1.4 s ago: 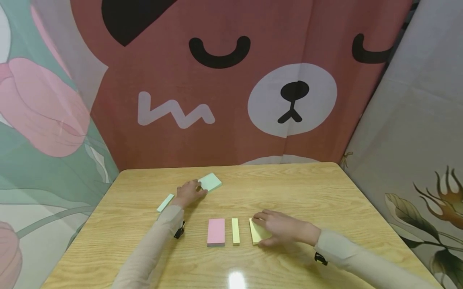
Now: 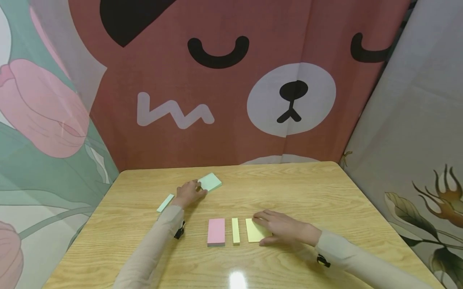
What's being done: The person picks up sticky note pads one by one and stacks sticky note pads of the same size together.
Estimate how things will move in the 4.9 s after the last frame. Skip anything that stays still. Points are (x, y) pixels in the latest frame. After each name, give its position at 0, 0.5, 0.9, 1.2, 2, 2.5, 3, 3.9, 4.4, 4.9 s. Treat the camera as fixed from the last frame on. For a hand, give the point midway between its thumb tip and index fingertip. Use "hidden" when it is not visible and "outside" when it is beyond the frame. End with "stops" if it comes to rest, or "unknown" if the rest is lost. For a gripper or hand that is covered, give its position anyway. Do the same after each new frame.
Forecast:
right hand: (257, 232) (263, 231) (269, 230) stops

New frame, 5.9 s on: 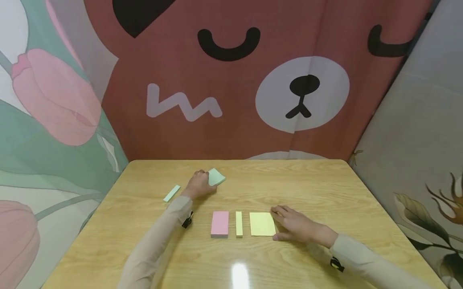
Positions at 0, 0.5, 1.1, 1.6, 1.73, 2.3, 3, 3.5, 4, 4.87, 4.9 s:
green square sticky note pad: (213, 177) (216, 178) (217, 178) (217, 179) (218, 178) (220, 179) (223, 180) (226, 183) (228, 186) (238, 195) (239, 196)
left hand: (214, 182) (215, 182) (216, 184) (217, 184) (217, 184) (219, 186) (222, 187) (224, 186) (227, 189) (237, 198) (238, 199)

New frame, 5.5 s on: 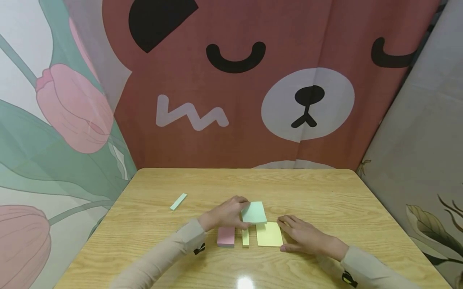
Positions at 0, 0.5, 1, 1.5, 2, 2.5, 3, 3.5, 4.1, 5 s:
green square sticky note pad: (253, 213) (260, 218) (265, 223) (268, 227) (270, 230) stops
left hand: (252, 215) (258, 223) (264, 227) (267, 231) (268, 234) (269, 236) (269, 236) (270, 236) (270, 236) (270, 229)

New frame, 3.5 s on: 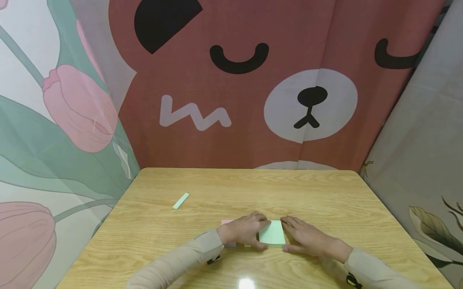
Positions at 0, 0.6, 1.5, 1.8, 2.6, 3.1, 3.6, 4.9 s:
left hand: (272, 236) (272, 235) (272, 229) (269, 226) (258, 218) (247, 213) (239, 209) (187, 198)
right hand: (283, 235) (283, 235) (287, 237) (288, 237) (274, 231) (260, 229) (250, 234) (250, 234)

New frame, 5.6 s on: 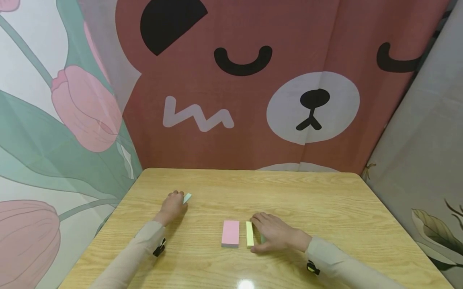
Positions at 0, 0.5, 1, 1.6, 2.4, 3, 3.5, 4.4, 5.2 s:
green narrow sticky note pad: (184, 201) (184, 201) (184, 201) (187, 200) (194, 202) (198, 204) (200, 206) (208, 207) (218, 210)
left hand: (185, 202) (184, 203) (185, 203) (188, 204) (199, 199) (201, 206) (205, 206) (213, 201) (226, 206)

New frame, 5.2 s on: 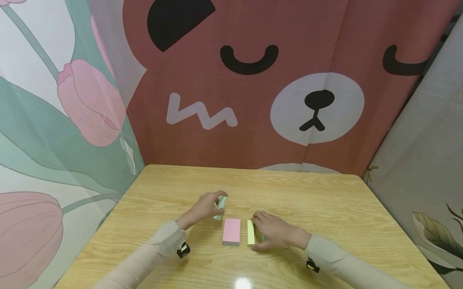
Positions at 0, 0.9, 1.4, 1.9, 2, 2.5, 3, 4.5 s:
green narrow sticky note pad: (220, 208) (233, 215) (236, 217) (239, 218) (239, 219) (242, 220) (246, 223) (251, 231)
left hand: (228, 204) (240, 211) (243, 213) (245, 207) (245, 208) (247, 209) (250, 213) (254, 222)

